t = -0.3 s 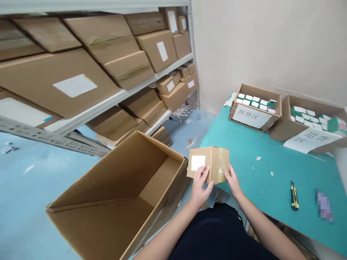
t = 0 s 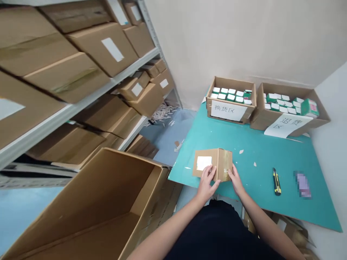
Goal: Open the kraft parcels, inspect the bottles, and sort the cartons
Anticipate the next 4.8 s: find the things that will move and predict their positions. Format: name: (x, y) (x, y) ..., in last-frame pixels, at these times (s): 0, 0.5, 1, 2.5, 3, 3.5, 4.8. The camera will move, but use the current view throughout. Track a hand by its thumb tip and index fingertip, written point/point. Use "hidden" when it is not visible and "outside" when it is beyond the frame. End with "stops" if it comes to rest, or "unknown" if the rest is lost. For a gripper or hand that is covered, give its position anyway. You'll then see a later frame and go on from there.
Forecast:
small taped kraft parcel: (213, 165) (230, 163) (239, 166) (245, 161) (246, 158) (243, 175) (245, 167)
left hand: (218, 180)/(217, 167) (243, 182)/(245, 172) (216, 159)/(214, 156) (228, 152)/(229, 154) (235, 152)/(232, 150) (229, 160)/(229, 162) (233, 161)/(229, 160)
right hand: (228, 169)/(229, 161) (248, 170)/(245, 166) (258, 167)/(251, 167) (268, 163)/(261, 160) (262, 159)/(260, 156) (262, 167)/(256, 167) (262, 168)/(259, 166)

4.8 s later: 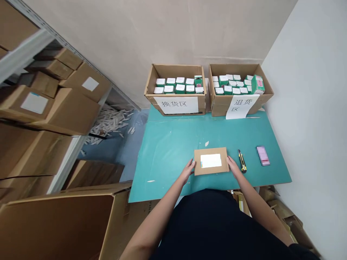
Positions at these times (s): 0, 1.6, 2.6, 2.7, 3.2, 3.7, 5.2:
small taped kraft parcel: (211, 161) (207, 155) (213, 156) (210, 154) (216, 154) (213, 164) (213, 163)
left hand: (196, 161)/(195, 158) (191, 161)/(191, 157) (195, 162)/(194, 158) (192, 162)/(192, 159) (188, 159)/(188, 157) (187, 161)/(188, 158) (199, 167)/(197, 162)
right hand: (226, 157)/(225, 155) (222, 155)/(220, 153) (229, 156)/(226, 154) (225, 155)/(226, 149) (229, 156)/(230, 150) (226, 152)/(222, 150) unknown

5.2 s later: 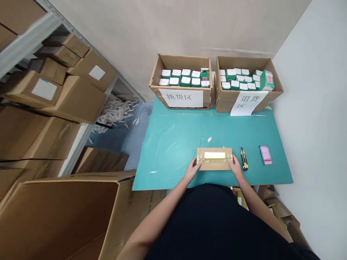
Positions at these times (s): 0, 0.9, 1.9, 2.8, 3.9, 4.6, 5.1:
yellow and black utility knife: (244, 159) (247, 157) (220, 154) (201, 160) (203, 159) (204, 160) (212, 158)

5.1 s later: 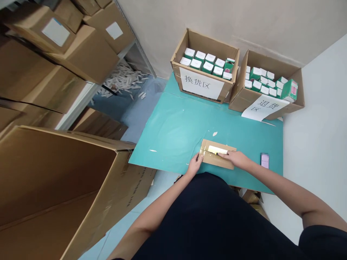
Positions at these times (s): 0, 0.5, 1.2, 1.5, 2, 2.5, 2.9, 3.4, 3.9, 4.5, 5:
yellow and black utility knife: (223, 155) (230, 158) (243, 162) (247, 164) (247, 167) (241, 166) (240, 166) (240, 166) (239, 169) (242, 173) (241, 177)
left hand: (203, 155)/(203, 152) (202, 155)/(203, 152) (201, 155)/(201, 150) (201, 156)/(201, 150) (211, 162)/(213, 147) (206, 165)/(217, 148) stops
right hand: (229, 157)/(219, 155) (238, 161)/(227, 158) (254, 167)/(241, 162) (259, 169)/(244, 164) (248, 174)/(247, 164) (241, 171)/(240, 162) (240, 171)/(239, 161) (241, 171)/(239, 161) (239, 175)/(238, 165) (242, 178)/(239, 167) (241, 181)/(238, 171)

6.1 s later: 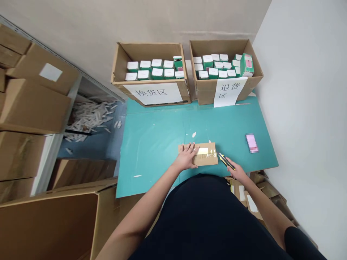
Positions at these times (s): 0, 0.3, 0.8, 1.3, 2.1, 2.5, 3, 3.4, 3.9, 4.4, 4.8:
small taped kraft parcel: (198, 155) (199, 154) (200, 150) (201, 148) (201, 152) stops
yellow and black utility knife: (227, 162) (229, 167) (223, 155) (207, 128) (221, 139) (227, 152) (228, 154) (231, 157) (232, 161) (231, 165) (235, 162)
left hand: (196, 167)/(199, 147) (196, 167)/(199, 147) (198, 158)/(196, 141) (193, 154)/(192, 147) (191, 163)/(185, 149) (194, 165)/(200, 143) (197, 166)/(203, 145) stops
right hand: (227, 167)/(225, 158) (228, 172)/(226, 162) (222, 155)/(223, 154) (207, 130)/(208, 128) (220, 142)/(221, 139) (226, 156)/(226, 148) (228, 160)/(226, 150) (230, 163)/(227, 153) (232, 166)/(229, 156) (231, 170)/(228, 161) (235, 167)/(232, 159)

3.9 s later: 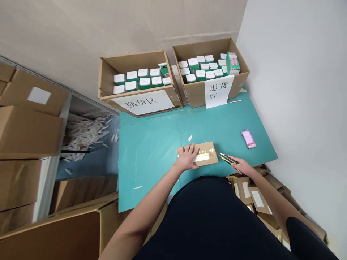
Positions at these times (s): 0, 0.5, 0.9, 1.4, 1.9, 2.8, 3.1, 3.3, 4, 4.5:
small taped kraft parcel: (198, 155) (198, 154) (198, 155) (198, 154) (198, 154) (198, 155) (198, 155) (196, 149) (197, 152) (196, 144)
yellow and black utility knife: (229, 160) (228, 164) (232, 160) (226, 158) (229, 162) (230, 144) stops
left hand: (196, 168)/(199, 148) (197, 168)/(199, 148) (197, 167)/(199, 148) (197, 168)/(199, 148) (198, 167)/(199, 147) (177, 152)/(177, 151) (177, 147)/(183, 152) (176, 143)/(181, 145) (183, 149)/(184, 147) (185, 152)/(179, 143)
right hand: (230, 165)/(227, 155) (230, 169)/(226, 160) (233, 165)/(230, 157) (227, 162)/(225, 154) (230, 166)/(229, 160) (230, 148)/(232, 145) (219, 144)/(216, 147) (214, 140)/(210, 142) (211, 141)/(210, 140) (209, 143)/(211, 132)

